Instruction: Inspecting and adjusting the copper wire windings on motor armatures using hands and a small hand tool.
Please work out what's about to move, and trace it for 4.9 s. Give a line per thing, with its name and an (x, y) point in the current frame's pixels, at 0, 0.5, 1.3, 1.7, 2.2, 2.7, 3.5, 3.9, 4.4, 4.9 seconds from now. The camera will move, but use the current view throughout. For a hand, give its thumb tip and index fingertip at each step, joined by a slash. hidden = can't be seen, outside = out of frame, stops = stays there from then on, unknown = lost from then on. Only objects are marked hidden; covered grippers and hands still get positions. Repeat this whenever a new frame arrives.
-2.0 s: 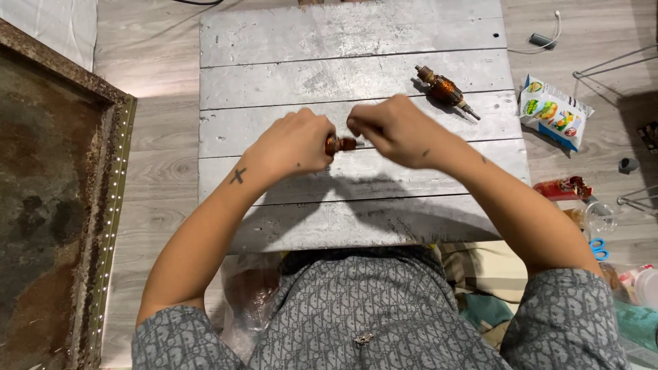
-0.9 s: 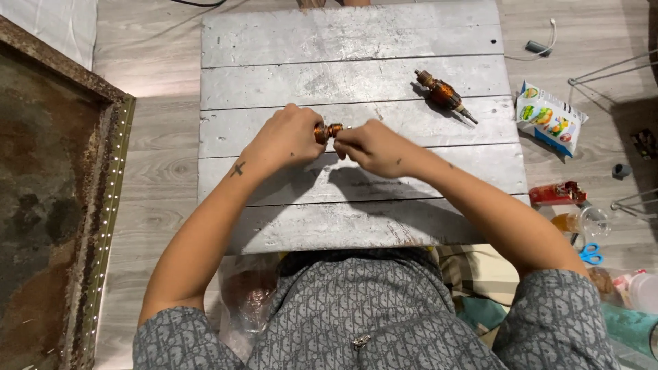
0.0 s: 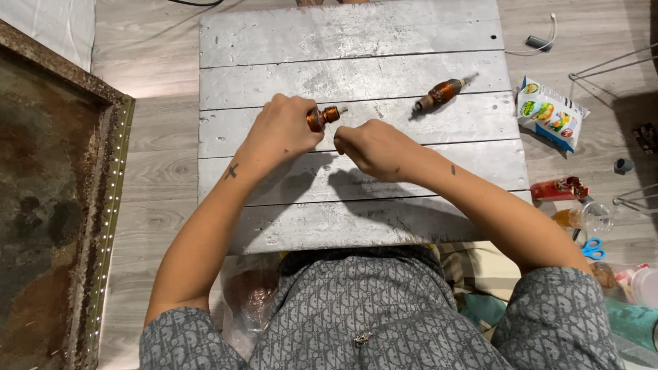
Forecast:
slim copper-wound motor armature: (314, 120) (324, 141) (310, 120) (326, 142) (325, 150) (318, 137) (336, 151) (322, 119) (323, 107) (329, 120)
left hand: (314, 136)/(311, 131) (319, 152)/(317, 148) (313, 132)/(307, 125) (323, 158)/(319, 149) (326, 160)/(323, 151) (324, 149)/(321, 139) (334, 156)/(331, 154) (335, 132)/(331, 128) (337, 113)/(328, 114) (332, 132)/(323, 123)
right hand: (347, 142)/(341, 149) (353, 113)/(346, 122) (347, 143)/(333, 144) (358, 116)/(344, 116) (356, 122)/(344, 128) (353, 156)/(351, 168) (361, 118)/(358, 125) (358, 126)/(348, 128) (359, 130)/(353, 133) (355, 132)/(355, 135)

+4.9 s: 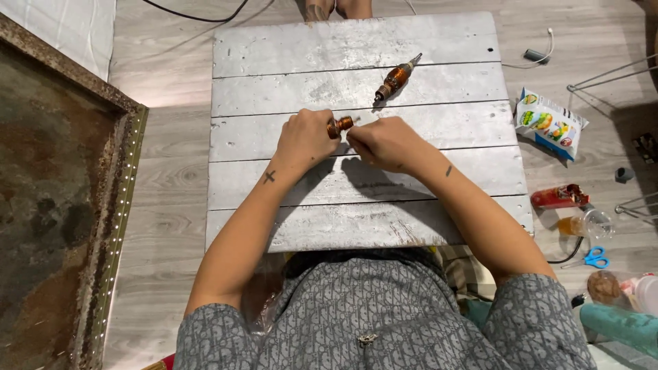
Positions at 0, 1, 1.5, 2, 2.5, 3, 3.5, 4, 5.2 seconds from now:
slim copper-wound motor armature: (332, 128) (333, 129) (341, 152) (331, 125) (328, 122) (328, 123) (328, 124) (315, 108) (266, 84)
copper-wound armature with dark core: (397, 78) (397, 78) (397, 78) (397, 78) (397, 78) (397, 78) (397, 78) (379, 95) (401, 90)
left hand: (335, 140)/(327, 131) (340, 140)/(334, 135) (338, 159)/(337, 152) (338, 134)/(326, 132) (347, 131)/(332, 137) (348, 131)/(336, 136) (345, 130)/(336, 140) (334, 113)/(327, 126) (266, 68)/(276, 83)
right hand: (357, 139)/(357, 143) (357, 138)/(362, 144) (364, 124)/(370, 129) (354, 131)/(359, 138) (357, 126)/(356, 126) (359, 124)/(355, 121) (359, 125)/(356, 125) (392, 111)/(377, 81) (403, 99)/(399, 76)

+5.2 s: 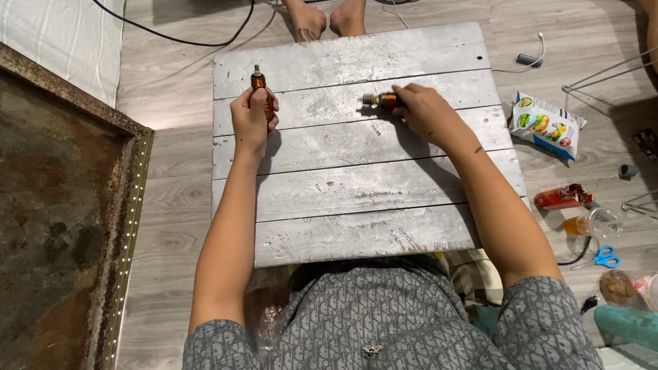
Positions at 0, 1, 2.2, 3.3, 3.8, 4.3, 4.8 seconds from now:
slim copper-wound motor armature: (262, 101) (261, 102) (283, 108) (346, 163) (323, 120) (344, 143) (332, 128)
copper-wound armature with dark core: (393, 101) (436, 76) (418, 94) stops
left hand: (261, 86)/(272, 99) (258, 86)/(269, 99) (282, 93)/(291, 111) (358, 174)/(340, 169) (346, 121)/(333, 130) (358, 150)/(337, 149) (348, 129)/(333, 137)
right hand: (396, 109)/(391, 87) (428, 62)/(420, 69) (380, 350)/(336, 309) (371, 126)/(371, 132) (362, 126)/(361, 135) (367, 127)/(370, 133) (364, 126)/(360, 127)

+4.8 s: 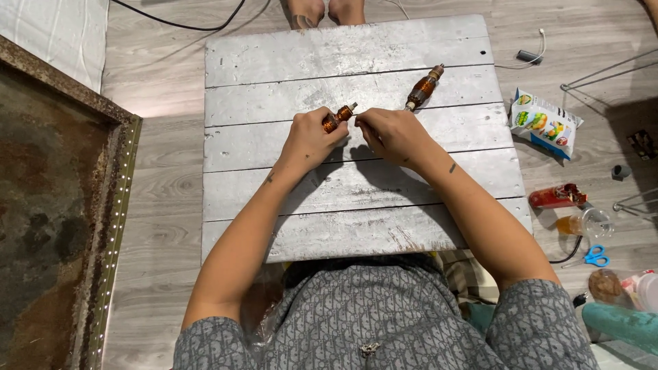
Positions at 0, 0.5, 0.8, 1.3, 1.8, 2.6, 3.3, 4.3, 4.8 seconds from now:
slim copper-wound motor armature: (330, 122) (336, 123) (322, 116) (339, 153) (332, 145) (319, 151) (312, 146) (308, 129) (318, 133)
left hand: (347, 124)/(330, 131) (344, 133)/(329, 126) (343, 130)/(322, 124) (329, 167)/(332, 148) (332, 162)/(339, 145) (310, 166)/(317, 160) (301, 164)/(307, 155) (314, 148)/(313, 138) (319, 153)/(320, 140)
right hand: (363, 121)/(359, 122) (348, 122)/(344, 123) (348, 125)/(345, 128) (361, 121)/(362, 131) (360, 122)/(360, 130) (347, 96)/(346, 106) (341, 112)/(341, 117) (347, 150)/(335, 154) (346, 152)/(345, 156)

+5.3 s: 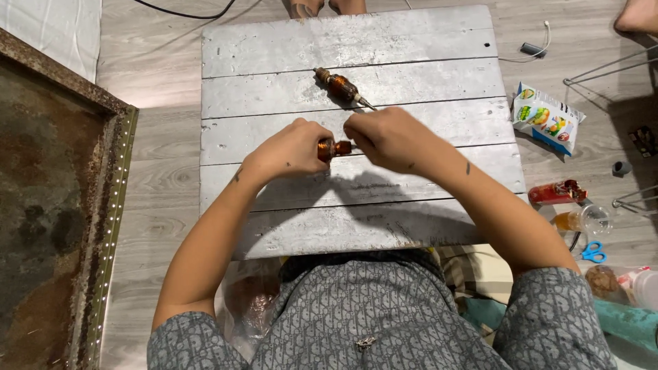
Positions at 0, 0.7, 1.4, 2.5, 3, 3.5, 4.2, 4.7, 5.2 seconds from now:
slim copper-wound motor armature: (325, 149) (329, 151) (322, 134) (324, 143) (323, 152) (314, 130) (322, 134) (327, 125) (324, 111)
left hand: (319, 165)/(326, 160) (325, 166)/(326, 164) (314, 152)/(317, 148) (312, 158)/(316, 149) (318, 168)/(325, 161) (318, 146)/(319, 135) (326, 152)/(320, 141) (353, 134)/(338, 139) (338, 115)/(326, 139)
right hand: (355, 131)/(358, 137) (354, 136)/(351, 145) (350, 143)/(350, 152) (358, 139)/(351, 148) (354, 123)/(348, 130) (346, 153)/(343, 159) (357, 147)/(350, 154) (355, 130)/(357, 153) (353, 128)/(345, 110)

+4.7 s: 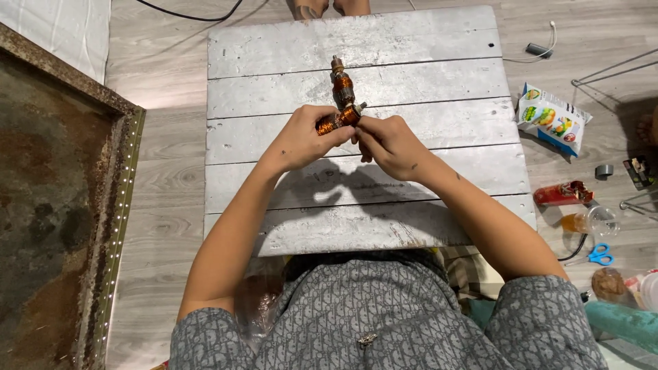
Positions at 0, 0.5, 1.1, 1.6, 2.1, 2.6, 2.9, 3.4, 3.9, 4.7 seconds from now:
slim copper-wound motor armature: (329, 123) (327, 109) (294, 102) (270, 90) (225, 76) (189, 76) (183, 75) (296, 100) (323, 122) (329, 137)
left hand: (355, 132)/(340, 138) (341, 113)/(328, 138) (297, 83)/(304, 103) (267, 69)/(281, 87) (214, 53)/(233, 70) (166, 53)/(191, 68) (161, 52)/(187, 66) (314, 96)/(311, 114) (348, 122)/(332, 142) (345, 152)/(324, 152)
right hand: (358, 128)/(359, 151) (356, 127)/(348, 109) (354, 120)/(371, 141) (358, 118)/(375, 138) (356, 120)/(365, 137) (361, 116)/(377, 135) (369, 132)/(371, 133) (372, 104)/(408, 52) (355, 140)/(350, 142) (359, 144)/(353, 146)

